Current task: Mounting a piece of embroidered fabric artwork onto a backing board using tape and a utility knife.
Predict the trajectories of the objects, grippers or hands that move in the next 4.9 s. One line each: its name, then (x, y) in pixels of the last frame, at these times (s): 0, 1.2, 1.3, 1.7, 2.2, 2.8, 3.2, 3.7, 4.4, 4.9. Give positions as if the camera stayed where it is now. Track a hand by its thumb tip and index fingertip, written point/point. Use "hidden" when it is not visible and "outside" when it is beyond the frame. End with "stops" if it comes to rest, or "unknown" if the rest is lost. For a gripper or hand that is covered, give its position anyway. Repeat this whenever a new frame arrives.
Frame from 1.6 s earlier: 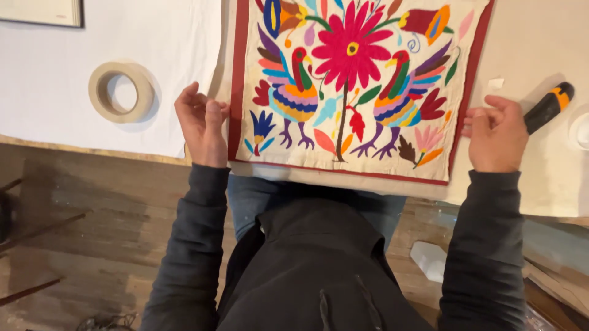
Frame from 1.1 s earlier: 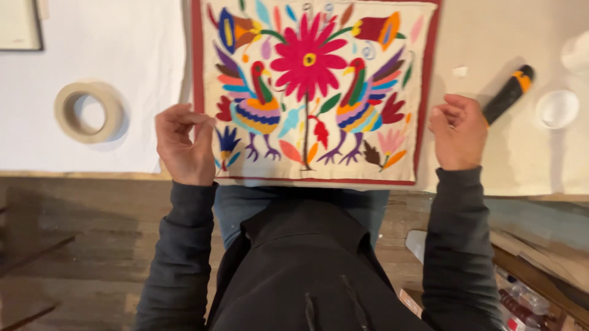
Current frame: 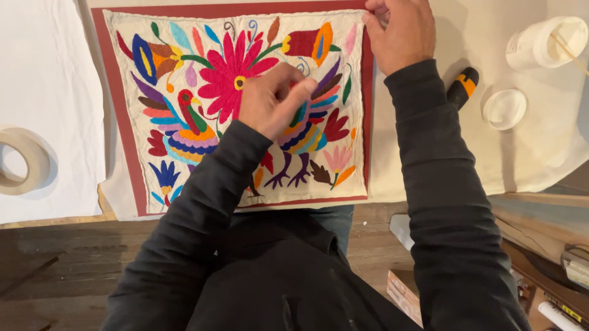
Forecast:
left hand: (311, 83)/(302, 86) (301, 72)/(300, 75) (300, 71)/(302, 76) (298, 72)/(306, 73) (297, 79)/(306, 74) (304, 82)/(305, 77) (304, 80)/(304, 78) (304, 80)/(304, 77) (303, 81)/(302, 78) (303, 77)/(304, 73)

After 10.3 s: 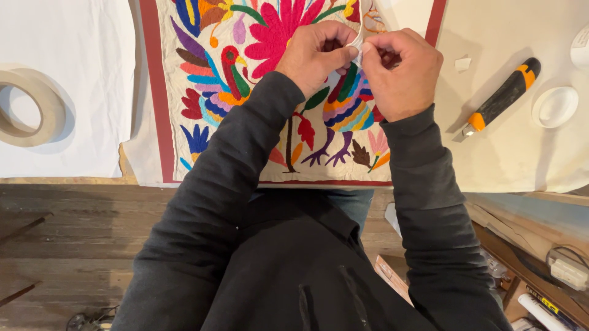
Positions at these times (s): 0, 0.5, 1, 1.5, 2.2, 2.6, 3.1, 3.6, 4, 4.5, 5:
right hand: (368, 45)/(372, 44) (372, 45)/(373, 42) (371, 46)/(371, 43) (369, 45)/(371, 44) (368, 47)/(370, 43) (366, 56)/(366, 43) (371, 46)/(375, 49) (370, 46)/(375, 48) (371, 46)/(376, 46) (377, 45)/(388, 57) (367, 49)/(372, 50)

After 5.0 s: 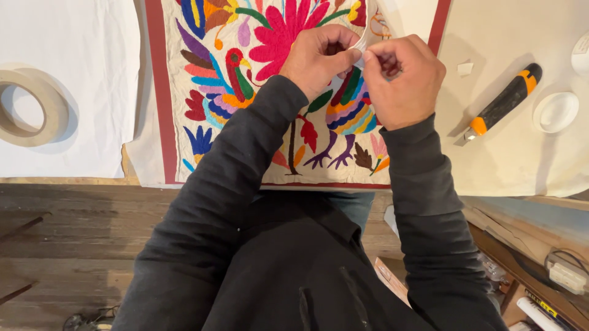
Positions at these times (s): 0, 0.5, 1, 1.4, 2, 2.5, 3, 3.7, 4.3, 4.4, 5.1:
left hand: (357, 54)/(357, 53) (357, 55)/(357, 54) (358, 56)/(357, 54) (356, 56)/(356, 55) (355, 56)/(356, 52) (355, 56)/(355, 52) (356, 57)/(356, 55) (355, 56)/(355, 54) (355, 57)/(355, 55) (354, 57)/(355, 55) (327, 70)/(311, 52)
right hand: (370, 53)/(375, 54) (370, 51)/(376, 53) (371, 51)/(376, 52) (373, 51)/(375, 52) (368, 50)/(375, 52) (370, 51)/(374, 51) (371, 52)/(373, 52) (368, 54)/(373, 54) (370, 54)/(373, 53) (370, 54)/(373, 52) (361, 66)/(356, 56)

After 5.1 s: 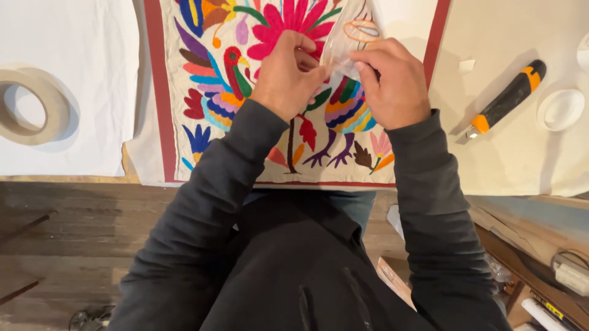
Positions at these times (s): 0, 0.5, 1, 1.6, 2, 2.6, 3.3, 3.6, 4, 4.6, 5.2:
colorful embroidered fabric: (287, 72) (293, 83) (291, 89) (295, 91) (305, 90) (303, 90) (296, 90) stops
black and orange utility knife: (505, 99) (505, 99) (518, 94) (356, 123) (353, 120) (355, 124) (354, 121) (360, 118) (358, 116) (365, 113) (371, 113)
left hand: (326, 67)/(311, 49) (337, 107)/(338, 70) (353, 121)/(340, 78) (338, 111)/(337, 87) (331, 65)/(346, 34) (330, 65)/(341, 31) (345, 116)/(332, 68) (345, 114)/(331, 71) stops
right hand: (361, 63)/(355, 53) (496, 117)/(518, 127) (491, 111)/(487, 118) (346, 87)/(362, 81) (347, 88)/(361, 81) (354, 89)/(365, 86) (350, 85)/(358, 77) (355, 80)/(363, 73) (351, 82)/(360, 75) (354, 75)/(363, 70) (359, 73)/(370, 69)

